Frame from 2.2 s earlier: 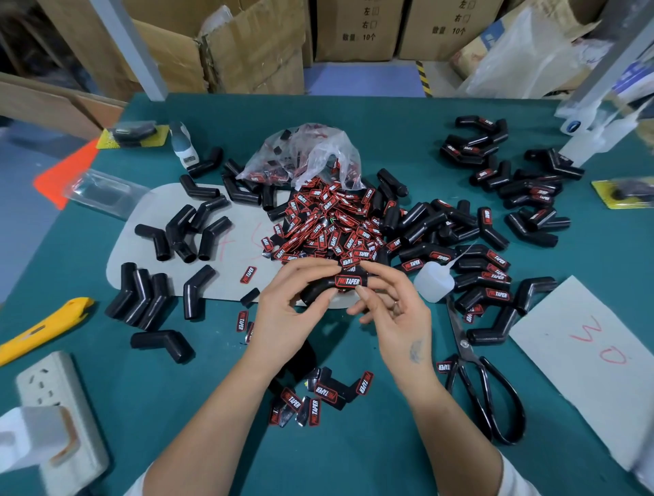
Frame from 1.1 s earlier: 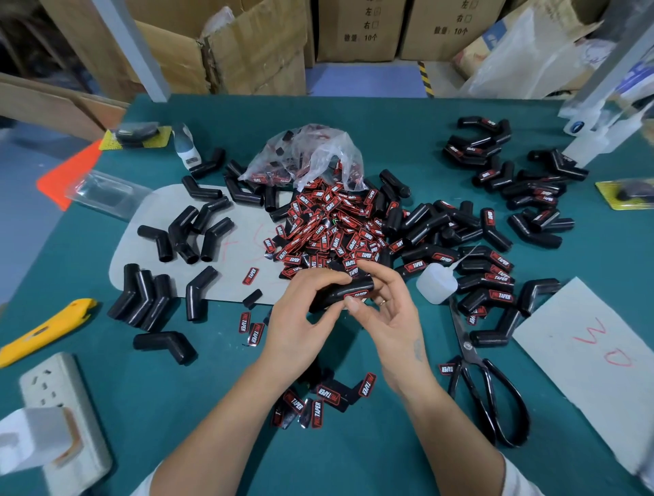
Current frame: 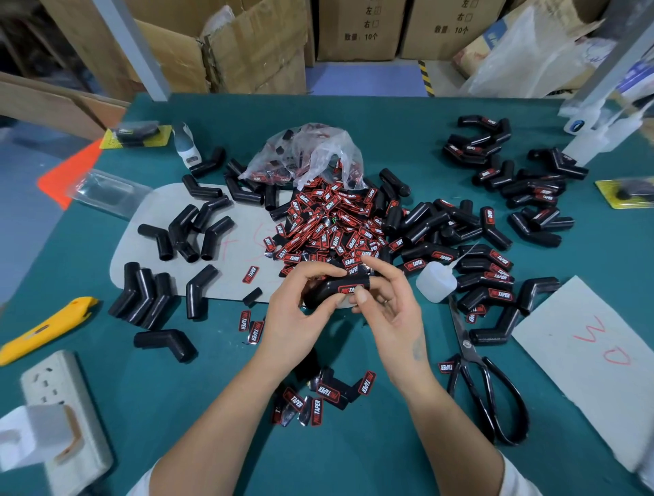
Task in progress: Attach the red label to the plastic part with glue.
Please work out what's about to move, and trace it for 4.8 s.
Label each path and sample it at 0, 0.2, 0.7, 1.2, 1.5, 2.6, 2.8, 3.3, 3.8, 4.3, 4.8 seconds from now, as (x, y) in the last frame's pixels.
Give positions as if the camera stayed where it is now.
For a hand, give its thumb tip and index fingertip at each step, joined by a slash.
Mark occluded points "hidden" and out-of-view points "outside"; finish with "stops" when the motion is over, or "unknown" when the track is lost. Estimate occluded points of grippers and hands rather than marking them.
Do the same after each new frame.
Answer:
left hand: (339, 293)/(340, 269) (344, 297)/(347, 275) (341, 292)/(341, 271) (337, 288)/(342, 278) (340, 290)/(349, 281) (339, 290)/(340, 289) (336, 296)/(340, 293) (334, 297)/(340, 290) (333, 297)/(346, 283) (337, 300)/(354, 283) (337, 301)/(348, 276)
right hand: (358, 291)/(362, 261) (351, 297)/(363, 259) (374, 280)/(370, 257) (358, 291)/(364, 269) (356, 294)/(362, 269) (356, 299)/(352, 268) (356, 299)/(354, 269) (358, 296)/(357, 267) (348, 300)/(355, 260) (359, 298)/(361, 260) (351, 297)/(356, 260)

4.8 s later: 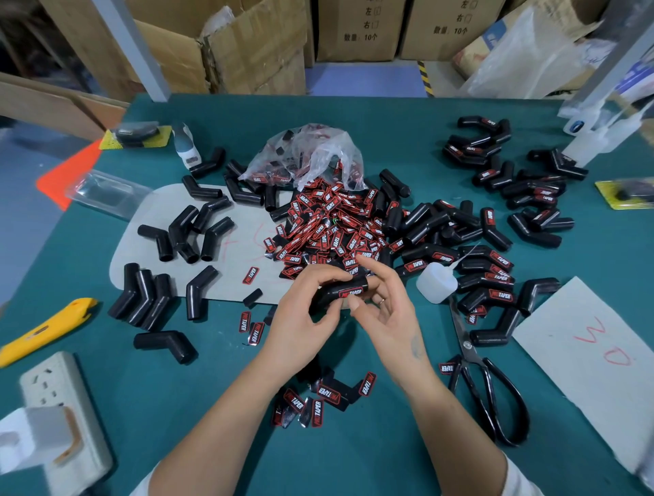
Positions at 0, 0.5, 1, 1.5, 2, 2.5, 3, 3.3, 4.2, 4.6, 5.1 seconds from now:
black plastic elbow with red label: (338, 290) (342, 291) (337, 289) (343, 292) (337, 288) (336, 291) (326, 283) (329, 291) stops
left hand: (338, 302)/(348, 276) (342, 301)/(352, 275) (338, 295)/(346, 273) (345, 299)/(356, 275) (336, 291)/(343, 274) (336, 292)/(347, 285) (325, 279)/(333, 271) (336, 287)/(343, 279) (333, 287)/(339, 275) (334, 288)/(341, 274) (333, 288)/(337, 279)
right hand: (351, 298)/(357, 260) (357, 296)/(362, 259) (353, 293)/(362, 257) (356, 297)/(365, 256) (359, 291)/(367, 251) (353, 294)/(363, 253) (355, 295)/(365, 261) (345, 299)/(349, 275) (350, 295)/(353, 274) (346, 296)/(353, 271) (352, 294)/(361, 272)

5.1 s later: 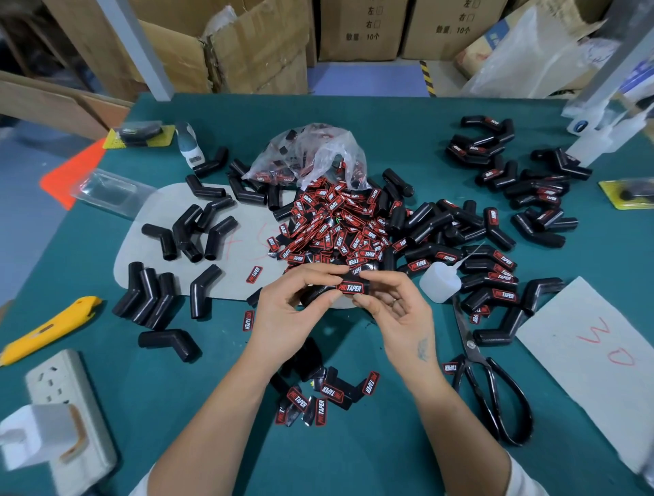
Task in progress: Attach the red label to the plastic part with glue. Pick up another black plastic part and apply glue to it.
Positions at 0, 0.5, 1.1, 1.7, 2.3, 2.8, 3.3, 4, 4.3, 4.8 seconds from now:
black plastic elbow with red label: (335, 287) (332, 286) (341, 288) (339, 290) (339, 285) (352, 289) (354, 279) (382, 263) (401, 247) (401, 247)
plain black plastic elbow: (200, 288) (200, 288) (200, 288) (200, 288) (200, 288) (200, 288) (200, 288) (219, 257) (330, 290) (341, 287)
left hand: (337, 287)/(341, 278) (337, 288)/(338, 268) (340, 296)/(346, 286) (346, 294)/(342, 263) (333, 288)/(347, 267) (337, 293)/(355, 279) (334, 282)/(343, 259) (225, 263)/(217, 247) (323, 281)/(329, 261) (333, 286)/(337, 269)
right hand: (356, 293)/(365, 272) (354, 293)/(375, 272) (356, 288)/(342, 288) (357, 288)/(341, 281) (363, 286)/(345, 289) (354, 292)/(354, 288) (371, 283)/(378, 265) (392, 272)/(403, 241) (440, 279)/(435, 268) (440, 282)/(450, 264)

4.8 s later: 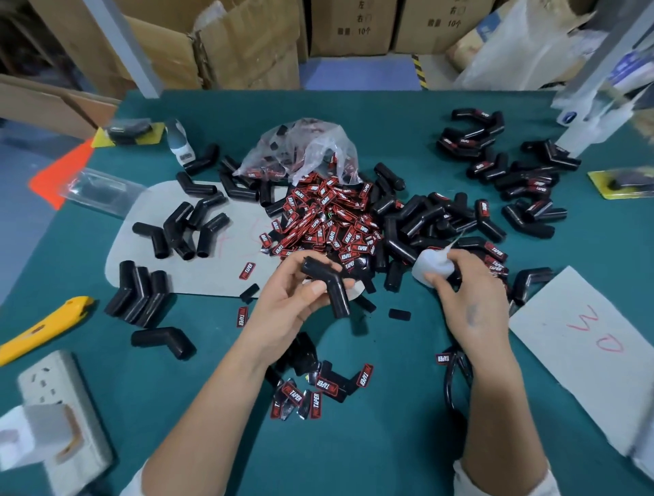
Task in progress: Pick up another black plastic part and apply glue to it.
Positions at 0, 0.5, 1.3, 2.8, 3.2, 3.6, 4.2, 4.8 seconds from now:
plain black plastic elbow: (331, 280) (323, 257) (306, 256) stops
white glue bottle: (433, 267) (409, 259) (423, 271) (420, 273) stops
left hand: (325, 280)/(329, 263) (302, 261)/(311, 248) (306, 270)/(308, 239) stops
right hand: (432, 274)/(441, 256) (405, 263)/(408, 246) (410, 268)/(427, 252) (406, 271)/(418, 255) stops

